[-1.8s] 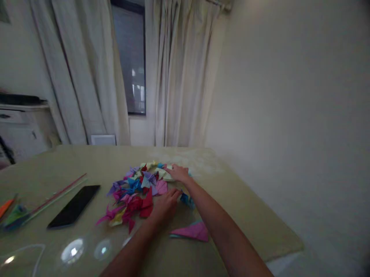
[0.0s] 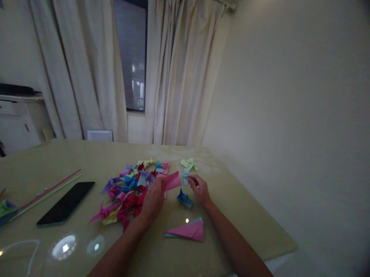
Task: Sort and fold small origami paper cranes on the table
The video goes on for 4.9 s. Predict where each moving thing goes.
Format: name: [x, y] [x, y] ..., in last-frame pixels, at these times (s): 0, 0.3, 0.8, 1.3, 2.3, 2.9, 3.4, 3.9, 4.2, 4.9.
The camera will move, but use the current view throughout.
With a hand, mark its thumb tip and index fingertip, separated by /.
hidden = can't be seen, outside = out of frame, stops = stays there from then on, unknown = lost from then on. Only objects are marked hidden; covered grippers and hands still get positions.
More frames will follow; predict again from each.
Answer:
pink paper airplane: [172, 182] [181, 189] [191, 178] [190, 182] [179, 189] [168, 192] [158, 196] [158, 196] [158, 196] hidden
deep pink paper airplane: hidden [162, 185] [162, 185] [165, 181] hidden [184, 180] [185, 180] [182, 178] [184, 178] [189, 189]
left hand: [161, 184]/[166, 180] [176, 193]/[180, 191] [157, 190]/[156, 190] [153, 185]/[154, 183] unknown
right hand: [188, 179]/[187, 177] [182, 187]/[182, 186] [195, 175]/[195, 176] [193, 176]/[193, 175] [189, 176]/[187, 179] [184, 178]/[183, 180] [183, 178]/[183, 182] [185, 180]/[183, 181] [184, 182]/[186, 182] [187, 188]/[188, 187]

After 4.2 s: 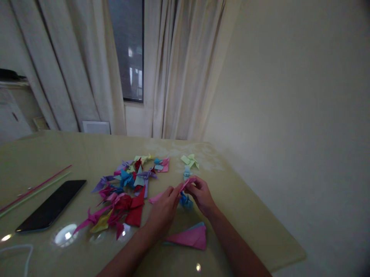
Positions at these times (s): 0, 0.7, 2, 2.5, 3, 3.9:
pink paper airplane: [156, 199] hidden [177, 195] [194, 217] [209, 220] [192, 234]
deep pink paper airplane: [185, 185] [193, 205] outside outside outside hidden
left hand: [177, 195]/[184, 184] [176, 194]/[180, 190] [174, 192]/[174, 193] [192, 213]/[193, 209] [191, 212]/[194, 200] [158, 188]/[160, 185]
right hand: [185, 184]/[187, 183] [188, 192]/[189, 189] [193, 214]/[193, 203] [183, 237]/[192, 199] [206, 219]/[194, 210] [202, 217]/[202, 215]

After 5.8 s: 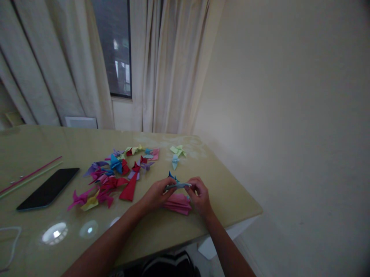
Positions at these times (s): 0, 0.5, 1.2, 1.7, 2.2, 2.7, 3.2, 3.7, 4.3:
light blue paper airplane: [180, 185] [178, 193] [175, 201] stops
red paper airplane: [129, 189] [129, 189] [143, 192] [159, 196] [182, 186] [181, 191] [173, 196] stops
lavender paper airplane: hidden hidden hidden [134, 176] [134, 176] [134, 176] [134, 176] [152, 177] [174, 178]
left hand: [176, 189]/[176, 188] [174, 197]/[175, 191] [140, 173]/[141, 176] [158, 166]/[159, 170] [171, 180]/[169, 183] [173, 193]/[171, 192] [166, 196]/[164, 194] [134, 172]/[132, 174] [166, 175]/[165, 171]
right hand: [186, 187]/[186, 186] [189, 190]/[183, 192] [189, 192]/[184, 196] [187, 193]/[181, 188] [188, 186]/[186, 191] [188, 191]/[183, 186] [193, 181]/[189, 180] [191, 182]/[188, 182] [186, 186]/[188, 175]

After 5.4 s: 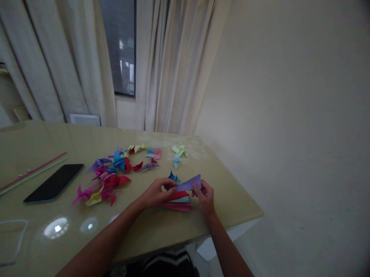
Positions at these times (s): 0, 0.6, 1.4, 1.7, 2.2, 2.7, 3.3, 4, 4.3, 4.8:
lavender paper airplane: [188, 184] [178, 190] [178, 197] stops
red paper crane: [138, 167] [138, 167] [138, 167] [138, 167] [139, 160] [173, 172] [181, 174] stops
lavender paper crane: [150, 165] [150, 165] [150, 165] [150, 165] [150, 165] [150, 165] [151, 164] [175, 174] [177, 171] [189, 164]
left hand: [176, 189]/[179, 188] [172, 199]/[174, 190] [174, 203]/[175, 194] [165, 181]/[165, 180] [139, 166]/[141, 165] [161, 175]/[165, 169] [146, 172]/[147, 169] [161, 178]/[167, 174] [161, 177]/[167, 171] [155, 169]/[159, 163]
right hand: [192, 183]/[192, 189] [186, 185]/[191, 197] [194, 180]/[189, 179] [188, 182]/[185, 182] [189, 182]/[185, 182] [175, 169]/[174, 170] [181, 174]/[182, 174] [175, 174]/[174, 169] [177, 171]/[174, 170] [190, 165]/[186, 162]

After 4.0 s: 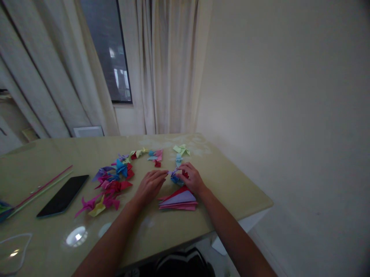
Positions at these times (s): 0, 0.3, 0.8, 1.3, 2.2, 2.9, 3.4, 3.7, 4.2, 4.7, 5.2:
lavender paper crane: [175, 175] [177, 171] [190, 162] stops
red paper crane: [157, 164] [157, 164] [157, 164] [160, 162] [169, 177] stops
red paper crane: [129, 172] [129, 172] [129, 172] [129, 172] [129, 172] [130, 171] [130, 171] [133, 170] [176, 172] [181, 169] [181, 174]
blue paper crane: hidden hidden hidden hidden hidden hidden hidden hidden [127, 167] [127, 167] [141, 167]
left hand: [164, 179]/[169, 175] [164, 179]/[169, 172] [158, 172]/[162, 165] [158, 172]/[164, 165] [166, 178]/[169, 178] [125, 170]/[127, 171] [123, 172]/[127, 170] [131, 170]/[132, 172] [169, 180]/[174, 175] [152, 171]/[153, 164] [134, 172]/[136, 168]
right hand: [177, 174]/[176, 169] [179, 170]/[176, 170] [193, 163]/[188, 161] [193, 165]/[188, 161] [175, 175]/[175, 171] [177, 173]/[176, 170] [178, 172]/[177, 170] [178, 172]/[177, 170] [175, 176]/[173, 167] [184, 166]/[182, 165] [189, 169]/[186, 168]

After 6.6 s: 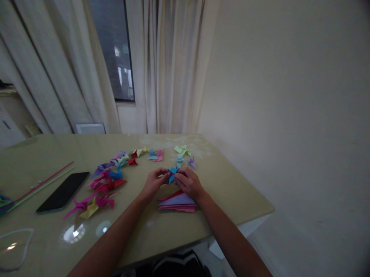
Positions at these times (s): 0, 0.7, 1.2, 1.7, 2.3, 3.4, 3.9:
blue paper crane: [173, 174] [193, 161] [200, 161] stops
red paper crane: [133, 162] [133, 162] [136, 162] [154, 167] [172, 170] [186, 169] hidden
blue paper crane: [116, 175] [116, 175] [116, 175] [116, 175] [116, 175] [149, 169] [171, 171]
left hand: [171, 173]/[170, 173] [153, 169]/[154, 166] [140, 167]/[139, 163] [156, 164]/[153, 164] [164, 166]/[166, 166] [145, 170]/[149, 166] [162, 176]/[168, 175]
right hand: [175, 179]/[172, 177] [195, 162]/[193, 162] [201, 161]/[199, 162] [194, 159]/[193, 157] [177, 169]/[175, 169] [191, 171]/[189, 171] [174, 174]/[170, 167]

